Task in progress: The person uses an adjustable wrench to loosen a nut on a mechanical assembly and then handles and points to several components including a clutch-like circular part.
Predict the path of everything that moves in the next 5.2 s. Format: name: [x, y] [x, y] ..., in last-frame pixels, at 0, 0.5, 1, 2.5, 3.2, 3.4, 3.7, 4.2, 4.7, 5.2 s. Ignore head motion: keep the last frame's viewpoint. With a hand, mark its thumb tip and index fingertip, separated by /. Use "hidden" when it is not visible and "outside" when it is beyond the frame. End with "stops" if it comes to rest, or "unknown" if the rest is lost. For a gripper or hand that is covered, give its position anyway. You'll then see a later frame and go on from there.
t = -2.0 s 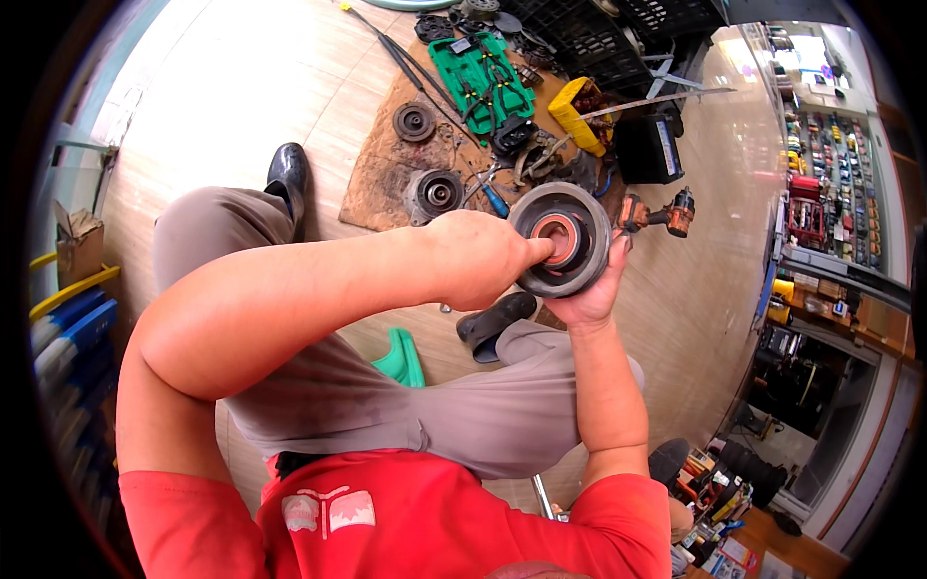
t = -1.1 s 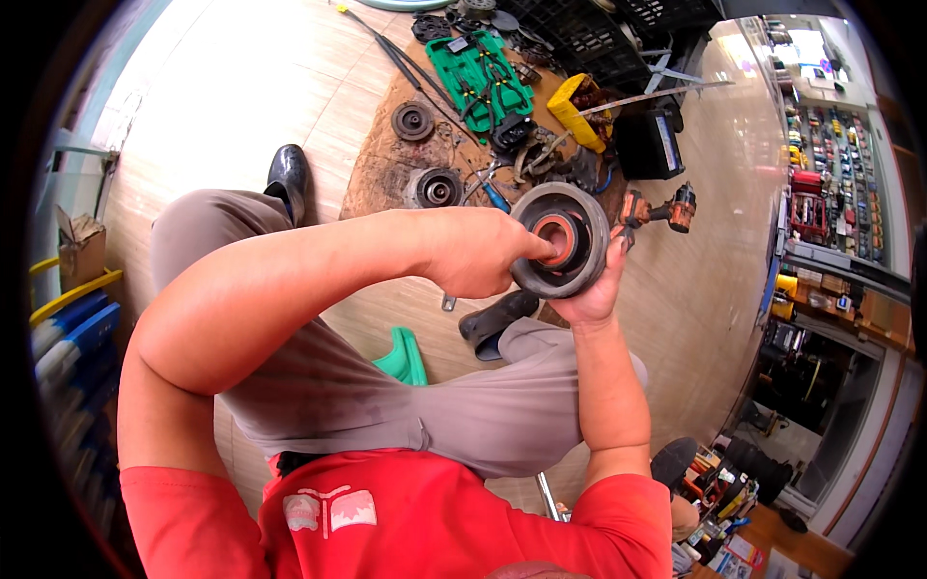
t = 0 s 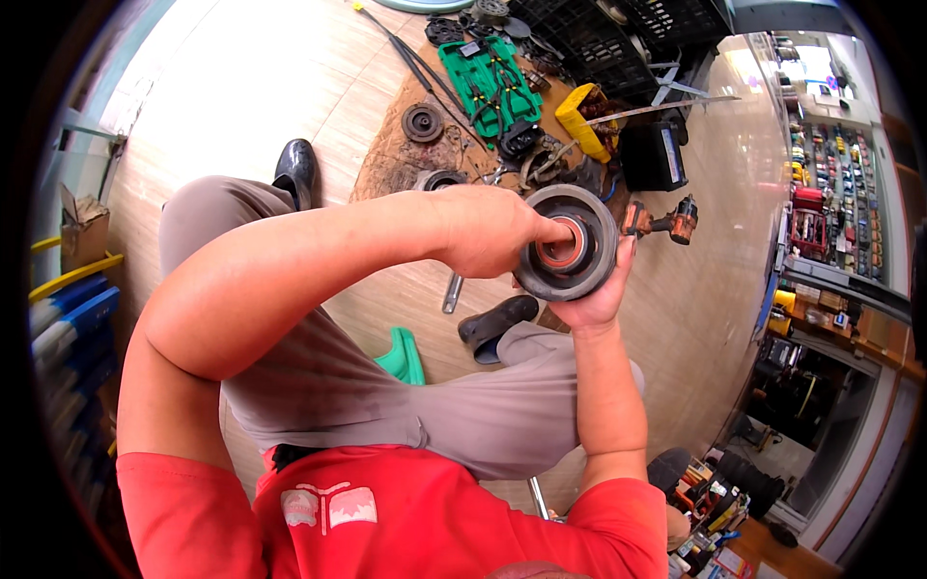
round metal clutch pulley with orange bearing: [565, 243] [565, 244] [574, 234] [548, 188] [544, 193] [545, 196] [551, 202] [558, 207] [564, 209] [570, 230]
left hand: [503, 255]/[558, 243] [508, 280]/[564, 260] [521, 263]/[560, 238] [525, 176]/[545, 151] [517, 178]/[536, 156] [521, 183]/[538, 157] [535, 197]/[540, 158] [559, 212]/[558, 171] [568, 209]/[572, 174] [561, 281]/[597, 215]
right hand: [636, 239]/[564, 210] [634, 238]/[568, 209] [643, 233]/[578, 197] [580, 218]/[565, 204] [577, 227]/[571, 212] [578, 225]/[572, 212] [586, 225]/[576, 215] [590, 226]/[576, 210] [593, 223]/[568, 210] [628, 236]/[564, 204]

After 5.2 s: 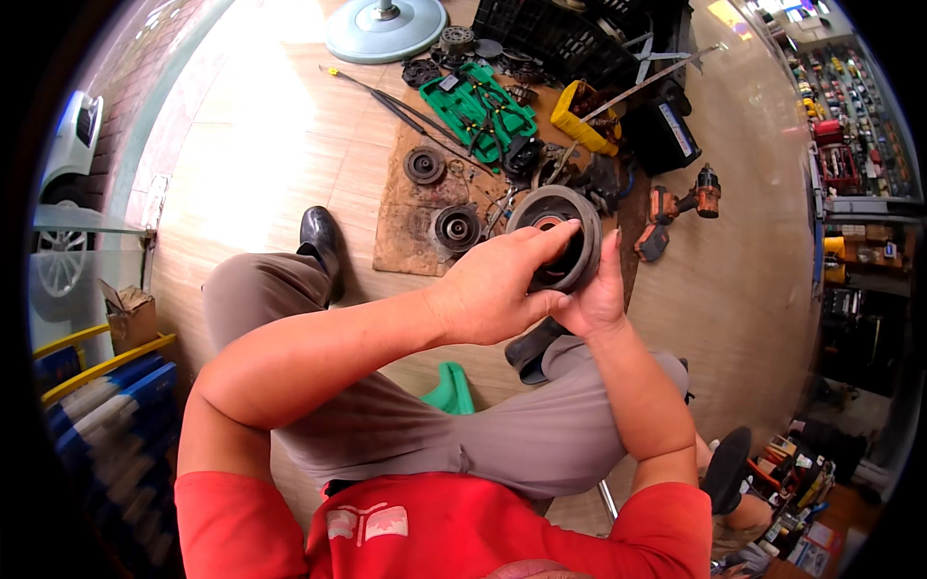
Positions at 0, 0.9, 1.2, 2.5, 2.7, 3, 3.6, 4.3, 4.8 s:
left hand: [557, 292]/[577, 217] [534, 284]/[533, 271] [535, 286]/[538, 271] [427, 104]/[424, 73] [434, 137]/[426, 110] [441, 148]/[424, 132] [453, 159]/[439, 142] [450, 160]/[443, 134] [450, 164]/[434, 144]
right hand: [623, 228]/[552, 213] [640, 237]/[549, 212] [638, 240]/[551, 213] [619, 229]/[539, 211] [622, 224]/[539, 206] [617, 225]/[539, 206] [617, 227]/[544, 208] [610, 227]/[543, 208] [606, 228]/[545, 210]

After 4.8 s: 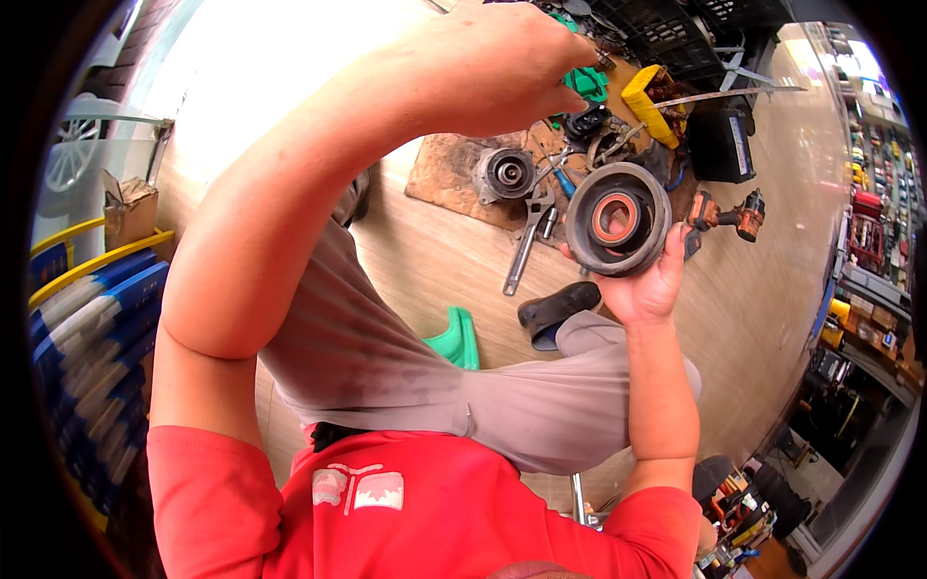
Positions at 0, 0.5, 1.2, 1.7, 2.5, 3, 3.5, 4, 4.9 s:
round metal clutch pulley with orange bearing: [618, 219] [615, 219] [622, 217] [617, 220] [531, 252] [511, 246] [521, 254] stops
left hand: [568, 103]/[551, 76] [566, 105]/[548, 78] [563, 105]/[544, 78] [571, 105]/[562, 87] [557, 86]/[565, 60] [539, 107]/[556, 61] [557, 130]/[557, 95] [540, 141]/[538, 107] [543, 150]/[538, 112]
right hand: [687, 223]/[626, 183] [686, 222]/[624, 182] [690, 222]/[633, 181] [679, 218]/[627, 186] [543, 243]/[532, 227] [507, 234]/[503, 218] [526, 240]/[516, 228] [520, 240]/[511, 232] [518, 241]/[514, 227]

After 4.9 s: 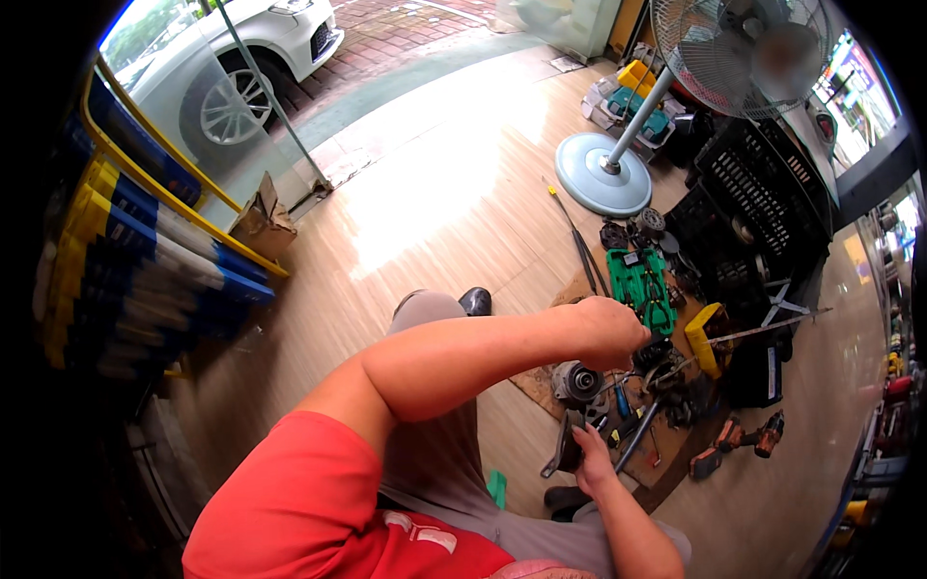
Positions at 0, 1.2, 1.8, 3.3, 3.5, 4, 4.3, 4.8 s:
round metal clutch pulley with orange bearing: [571, 441] [553, 444] [497, 404] [563, 353] stops
left hand: [623, 369]/[627, 343] [619, 349]/[642, 317] [620, 349]/[641, 317] [612, 354]/[637, 327] [600, 361]/[624, 335] [609, 354]/[630, 331] stops
right hand: [577, 430]/[576, 420] [542, 441]/[574, 427] [490, 389]/[516, 396] [602, 458]/[616, 433] [630, 464]/[648, 432] [588, 498]/[597, 465] [594, 494]/[600, 457] [596, 484]/[604, 453]

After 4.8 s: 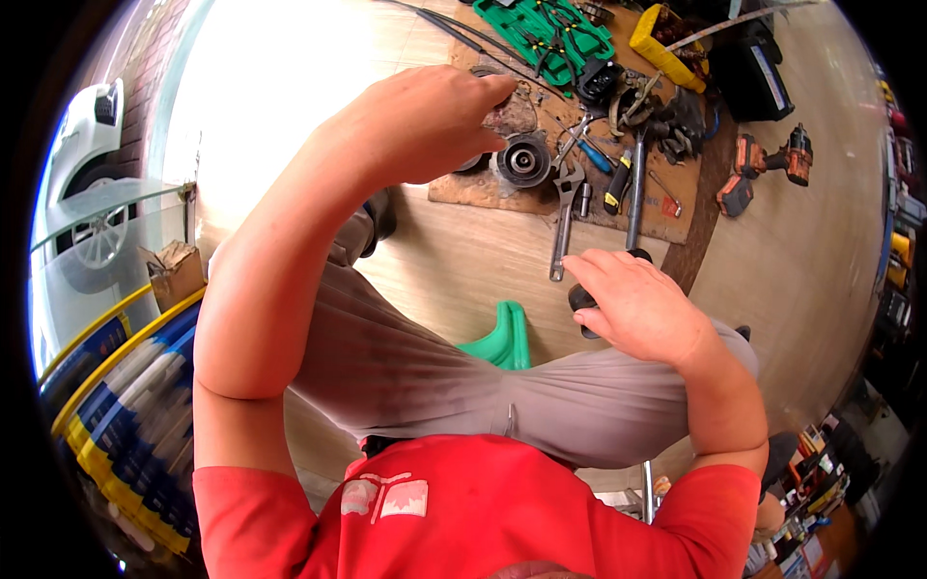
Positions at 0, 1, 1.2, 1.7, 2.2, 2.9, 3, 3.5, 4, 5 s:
left hand: [488, 141]/[501, 87] [473, 146]/[495, 87] [478, 153]/[502, 98] [490, 147]/[507, 91] [495, 114]/[489, 82] [488, 122]/[484, 89] stops
right hand: [586, 315]/[576, 267] [557, 324]/[552, 295] [561, 328]/[556, 301] [580, 333]/[563, 285] [586, 303]/[570, 261] [580, 295]/[562, 253] [580, 296]/[562, 254] stops

